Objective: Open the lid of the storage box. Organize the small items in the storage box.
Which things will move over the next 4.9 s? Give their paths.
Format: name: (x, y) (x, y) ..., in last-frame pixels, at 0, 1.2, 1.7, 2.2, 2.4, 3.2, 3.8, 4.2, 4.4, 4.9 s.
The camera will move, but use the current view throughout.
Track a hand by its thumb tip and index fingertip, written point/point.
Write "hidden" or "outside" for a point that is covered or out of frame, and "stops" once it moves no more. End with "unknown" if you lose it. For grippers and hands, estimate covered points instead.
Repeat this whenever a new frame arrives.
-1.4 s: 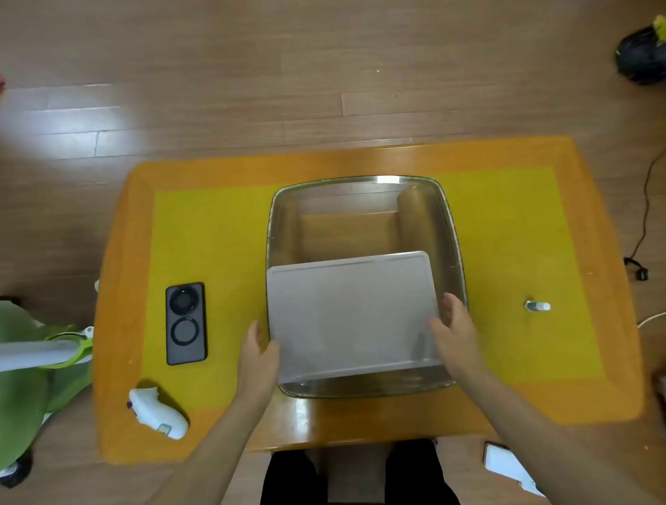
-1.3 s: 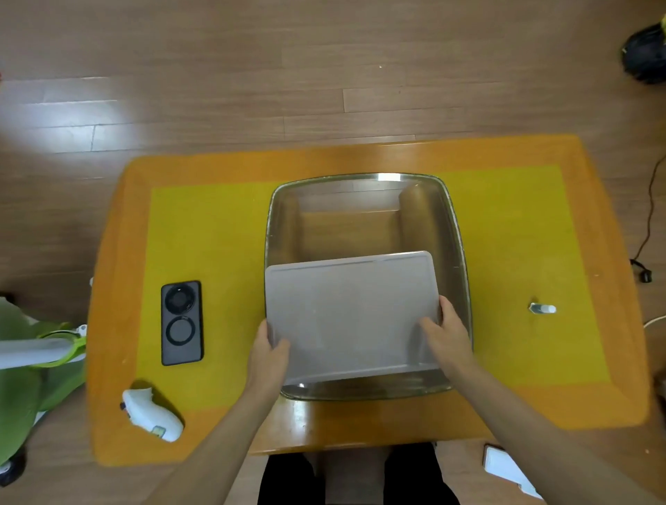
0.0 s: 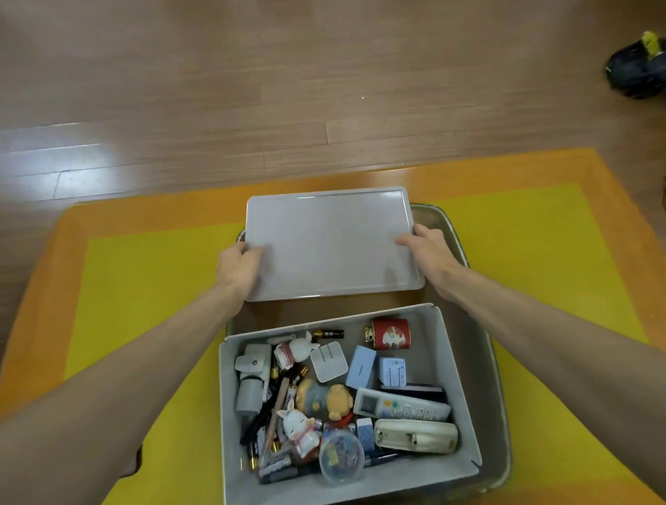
small bottle with white cap: (0, 0) (645, 409) (425, 341) (433, 373) (430, 387) (405, 411) hidden hidden hidden hidden
white rabbit figurine with black hat: (295, 351) (295, 351) (295, 351) (295, 351) (295, 351) (295, 351) (297, 350) (298, 350) (278, 355) (214, 401)
left hand: (259, 248)/(263, 249) (407, 382)/(400, 351) (399, 386)/(395, 350) (356, 410)/(352, 375) (347, 406)/(349, 372) (345, 415)/(347, 387) (312, 405)/(318, 373) (289, 367)/(294, 353) (275, 381)/(265, 351) (225, 431)/(218, 406)
right hand: (395, 237)/(396, 236) (570, 360)/(568, 354) (412, 379)/(418, 368) (422, 380)/(428, 389) (420, 384)/(423, 386) (402, 384)/(399, 380) (377, 388)/(370, 373) (371, 396)/(363, 377) (356, 418)/(351, 407) (280, 458)/(304, 427)

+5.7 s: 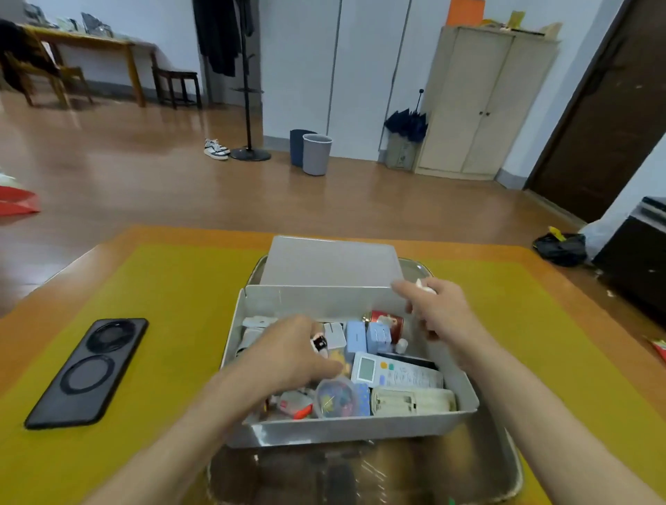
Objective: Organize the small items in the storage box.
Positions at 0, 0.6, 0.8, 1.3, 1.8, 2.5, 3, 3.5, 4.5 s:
white rabbit figurine with black hat: (318, 343) (324, 382) (302, 345) (272, 343) (278, 307) (335, 329) (322, 329) (307, 316) (326, 294)
white and pink rabbit figurine: (425, 292) (409, 354) (408, 378) (374, 342) (394, 298) (395, 306) (383, 325) (381, 310) (391, 291)
round clear plastic container: (336, 399) (341, 396) (321, 369) (284, 375) stops
cream remote control: (413, 402) (413, 402) (404, 403) (360, 373) (320, 389) stops
red bottle with gold cap: (385, 324) (385, 324) (385, 324) (385, 324) (385, 324) (385, 324) hidden hidden (382, 301)
left hand: (344, 366)/(320, 360) (353, 411)/(340, 380) (329, 383)/(319, 346) (289, 366)/(281, 343) (282, 313)/(284, 310) (347, 345)/(342, 322) (341, 345)/(333, 319) (319, 329)/(319, 309) (340, 290)/(341, 285)
right hand: (391, 283)/(408, 301) (394, 382)/(400, 353) (401, 408)/(395, 372) (345, 369)/(370, 360) (376, 307)/(385, 311) (391, 314)/(396, 313) (382, 336)/(382, 324) (360, 326)/(367, 314) (377, 311)/(382, 291)

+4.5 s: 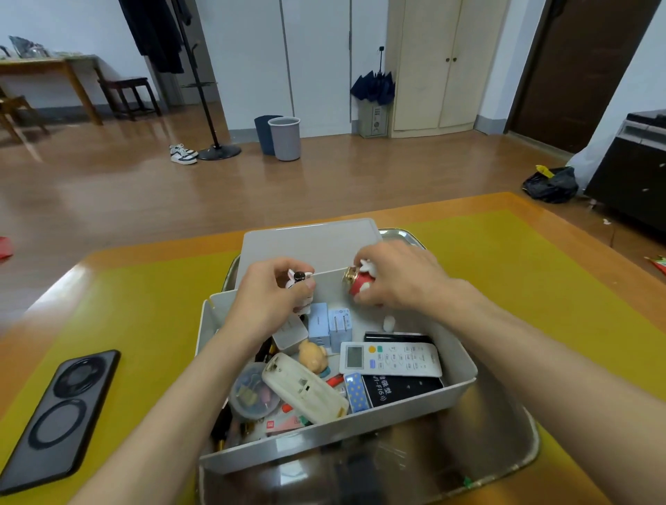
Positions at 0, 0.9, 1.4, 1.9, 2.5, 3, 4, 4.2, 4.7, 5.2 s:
white rabbit figurine with black hat: (300, 286) (331, 297) (370, 285) (386, 299) (365, 300) (365, 298) hidden hidden (367, 296) (367, 296)
white and pink rabbit figurine: (367, 270) (424, 267) (431, 268) (425, 256) (397, 283) (390, 293) (370, 295) (392, 296) stops
cream remote control: (305, 388) (305, 388) (305, 388) (305, 388) (305, 388) (305, 388) (305, 388) (305, 388) (303, 394) (302, 411)
red bottle with gold cap: (360, 282) (379, 377) stops
orange and teal figurine: (311, 356) (311, 356) (311, 356) (311, 356) (311, 356) (311, 356) (311, 356) (311, 356) (308, 358) (365, 252)
left hand: (311, 279)/(312, 273) (336, 284)/(332, 278) (383, 271)/(380, 272) (382, 281)/(385, 282) (370, 280)/(369, 275) (364, 282)/(372, 277) (314, 309)/(311, 306) (291, 343)/(285, 348) (286, 387)/(265, 377) (293, 341)/(292, 338)
right hand: (357, 294)/(360, 271) (400, 266)/(401, 277) (415, 234)/(416, 270) (424, 235)/(437, 261) (397, 267)/(398, 270) (388, 279)/(380, 270) (368, 284)/(363, 280) (325, 333)/(313, 321) (306, 355)/(290, 345) (365, 231)/(373, 250)

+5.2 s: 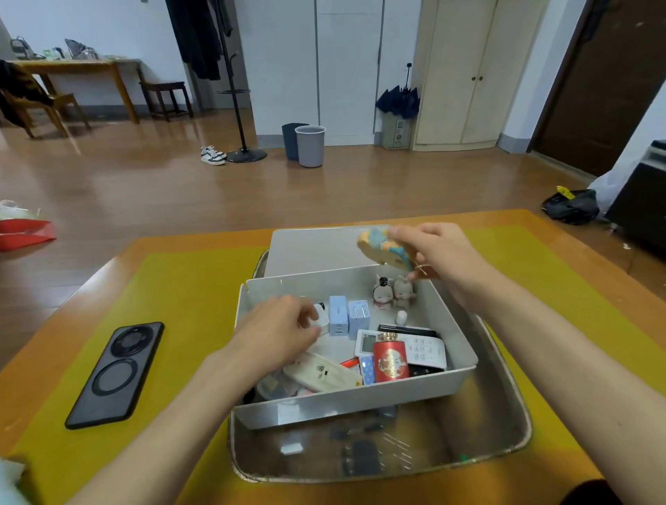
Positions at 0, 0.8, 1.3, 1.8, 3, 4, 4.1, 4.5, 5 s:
orange and teal figurine: (386, 250) (391, 266) (398, 266) (359, 291) (354, 314) stops
light blue charger: (338, 314) (326, 334) (329, 348) (329, 348) (329, 348) (329, 348) (329, 348) (329, 348) (316, 332)
light blue charger: (359, 317) (359, 317) (360, 309) (315, 315) (316, 317) (316, 316) (317, 316) (290, 307) (282, 299)
left hand: (318, 323)/(317, 320) (335, 358)/(340, 315) (368, 324)/(362, 300) (319, 316)/(313, 308) (325, 325)/(325, 306) (324, 323)/(325, 305) (326, 323)/(325, 305) (297, 314)/(293, 297) (295, 303)/(284, 290)
right hand: (387, 232)/(392, 249) (387, 238)/(398, 253) (392, 245)/(403, 257) (345, 289)/(363, 284) (403, 308)/(397, 311) (354, 323)/(355, 304) (354, 323)/(356, 303) (324, 320)/(333, 312) (313, 338)/(323, 316)

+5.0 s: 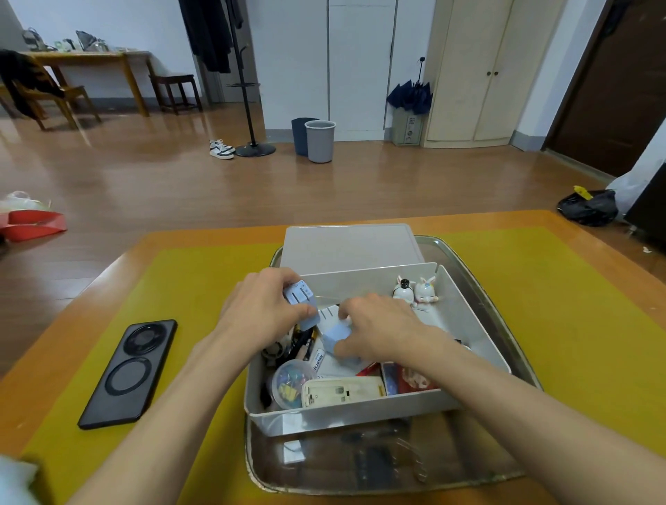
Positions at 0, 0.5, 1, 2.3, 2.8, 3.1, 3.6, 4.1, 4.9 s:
white remote control with screen: (433, 356) (433, 356) (433, 356) (433, 356) (433, 356) (433, 356) (419, 355) (390, 308) (345, 356)
red bottle with gold cap: (415, 377) (415, 377) (415, 377) (415, 377) (415, 377) (414, 365) (335, 316) (308, 315) (277, 289)
light blue charger: (336, 335) (425, 278) (420, 310) (426, 323) stops
light blue charger: (302, 301) (313, 308) (328, 318) (428, 292) (421, 306) stops
left hand: (316, 305)/(304, 291) (320, 313)/(316, 297) (334, 323)/(332, 306) (353, 338)/(352, 309) (414, 353)/(398, 340) (438, 363)/(405, 339) (345, 323)/(332, 284) (318, 323)/(306, 293) (284, 296)/(270, 263)
right hand: (334, 342)/(343, 318) (434, 282)/(429, 265) (429, 310)/(412, 293) (431, 300)/(426, 281) (422, 314)/(411, 283) (425, 313)/(416, 285) (424, 376)/(425, 337) (398, 340)/(415, 326) (331, 335)/(320, 310)

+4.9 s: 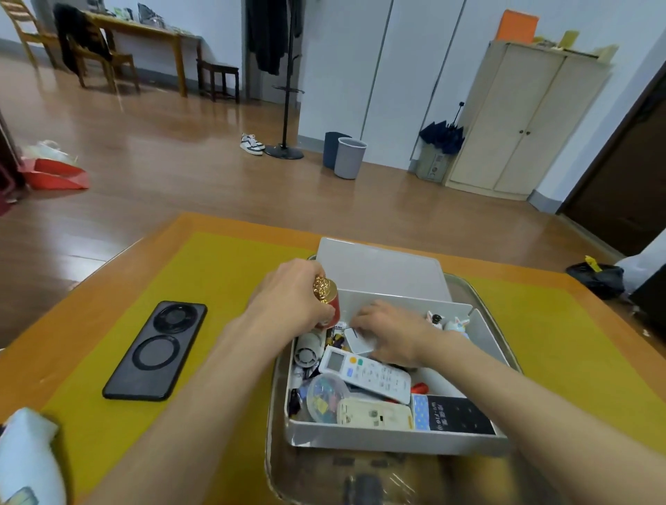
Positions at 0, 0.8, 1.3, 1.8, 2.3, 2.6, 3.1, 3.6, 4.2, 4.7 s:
red bottle with gold cap: (326, 300) (393, 336) (402, 349) (430, 353) (443, 368) (441, 366) (435, 374) (483, 355) (458, 359) (439, 371)
white square charger: (359, 339) (488, 330) (462, 374) (462, 371) (468, 375) (473, 372) (480, 379) (489, 387) hidden hidden
red pen: (418, 389) (418, 389) (418, 389) (418, 389) (418, 389) (418, 389) (418, 389) (418, 389) (435, 372) (432, 305)
left hand: (333, 308)/(322, 272) (408, 349)/(401, 311) (415, 363)/(413, 325) (441, 368)/(443, 330) (454, 385)/(447, 356) (452, 381)/(449, 342) (408, 377)/(405, 361) (450, 397)/(417, 397) (440, 379)/(428, 382) (430, 307)/(438, 293)
right hand: (360, 355)/(351, 328) (471, 333)/(477, 336) (464, 376)/(462, 356) (486, 362)/(474, 343) (474, 373)/(473, 360) (462, 378)/(463, 353) (435, 382)/(437, 347) (482, 363)/(475, 330) (458, 368)/(452, 332) (433, 378)/(430, 346)

